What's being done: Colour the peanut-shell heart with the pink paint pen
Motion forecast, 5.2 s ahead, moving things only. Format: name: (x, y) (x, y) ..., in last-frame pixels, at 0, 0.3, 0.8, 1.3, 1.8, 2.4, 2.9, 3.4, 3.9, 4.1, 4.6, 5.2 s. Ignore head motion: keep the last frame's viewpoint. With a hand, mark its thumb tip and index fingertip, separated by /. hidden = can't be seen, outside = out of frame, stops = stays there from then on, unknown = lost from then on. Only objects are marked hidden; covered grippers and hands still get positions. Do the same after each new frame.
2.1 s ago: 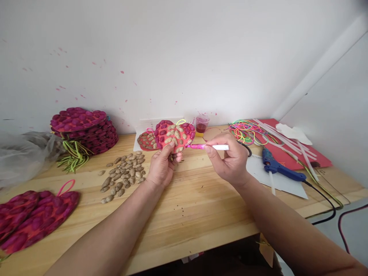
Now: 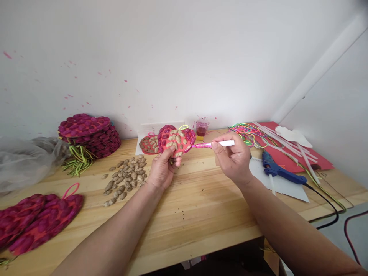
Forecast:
pink and white paint pen: (214, 144) (213, 145) (214, 145) (212, 145) (212, 146) (211, 145) (213, 143) (212, 145) (210, 148) (212, 147) (199, 156) (200, 156)
right hand: (213, 144)/(214, 143) (213, 143)/(215, 143) (213, 144)/(215, 143) (211, 146)/(213, 145) (211, 146)/(212, 145) (211, 146)/(212, 145) (213, 142)/(214, 143) (212, 145)/(213, 144) (210, 148)/(210, 146) (209, 149)/(210, 147) (199, 157)/(197, 156) (200, 157)/(197, 157)

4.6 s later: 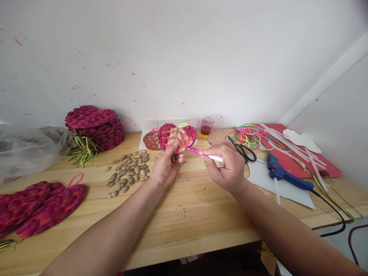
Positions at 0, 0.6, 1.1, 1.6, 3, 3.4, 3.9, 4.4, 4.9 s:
pink and white paint pen: (205, 154) (206, 154) (213, 150) (209, 151) (213, 148) (212, 147) (216, 145) (216, 143) (209, 149)
left hand: (178, 142)/(177, 144) (178, 142)/(176, 143) (178, 143)/(177, 145) (182, 142)/(179, 146) (181, 143)/(178, 145) (182, 143)/(179, 146) (184, 143)/(179, 147) (184, 143)/(178, 149) (185, 144)/(182, 150)
right hand: (204, 155)/(203, 155) (205, 155)/(203, 155) (210, 151)/(210, 150) (209, 150)/(210, 149) (213, 147)/(213, 147) (213, 147)/(213, 148) (215, 145)/(216, 145) (215, 144)/(216, 145) (210, 147)/(211, 148)

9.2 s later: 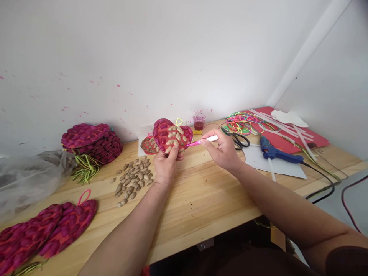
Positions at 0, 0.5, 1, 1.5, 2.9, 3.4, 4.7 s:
pink and white paint pen: (202, 141) (202, 142) (204, 140) (213, 108) (204, 109) (208, 106) (201, 137)
right hand: (201, 140)/(203, 141) (201, 142)/(203, 142) (203, 139)/(204, 140) (211, 105)/(213, 106) (199, 112)/(201, 113) (206, 105)/(207, 107) (198, 136)/(201, 135)

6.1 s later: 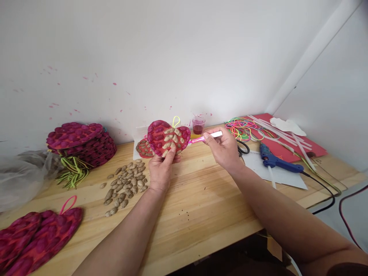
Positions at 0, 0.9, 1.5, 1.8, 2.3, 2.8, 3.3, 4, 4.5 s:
pink and white paint pen: (206, 137) (200, 143) (201, 142) (201, 143) (200, 145) (196, 149) (195, 149) (192, 153) (191, 152)
right hand: (203, 133)/(206, 135) (198, 142)/(200, 142) (199, 142)/(201, 142) (199, 143)/(201, 143) (197, 146)/(198, 147) (194, 149)/(195, 150) (194, 150)/(193, 151) (191, 154)/(191, 158) (191, 154)/(191, 157)

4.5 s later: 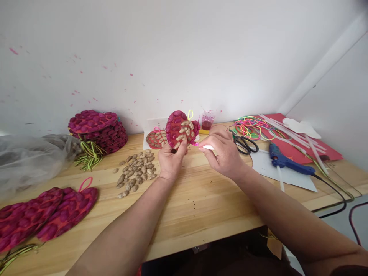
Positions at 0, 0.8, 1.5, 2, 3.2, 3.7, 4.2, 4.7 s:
peanut-shell heart with yellow loop: (183, 130) (181, 130) (178, 130) (175, 132) (180, 129) (177, 129) stops
pink and white paint pen: (202, 146) (207, 141) (210, 139) (212, 139) (208, 142) (210, 138) (214, 135) (218, 133)
right hand: (201, 147)/(201, 150) (205, 143)/(204, 144) (208, 138)/(209, 140) (210, 138)/(211, 139) (208, 143)/(206, 145) (210, 141)/(208, 142) (214, 136)/(214, 137) (216, 133)/(217, 134)

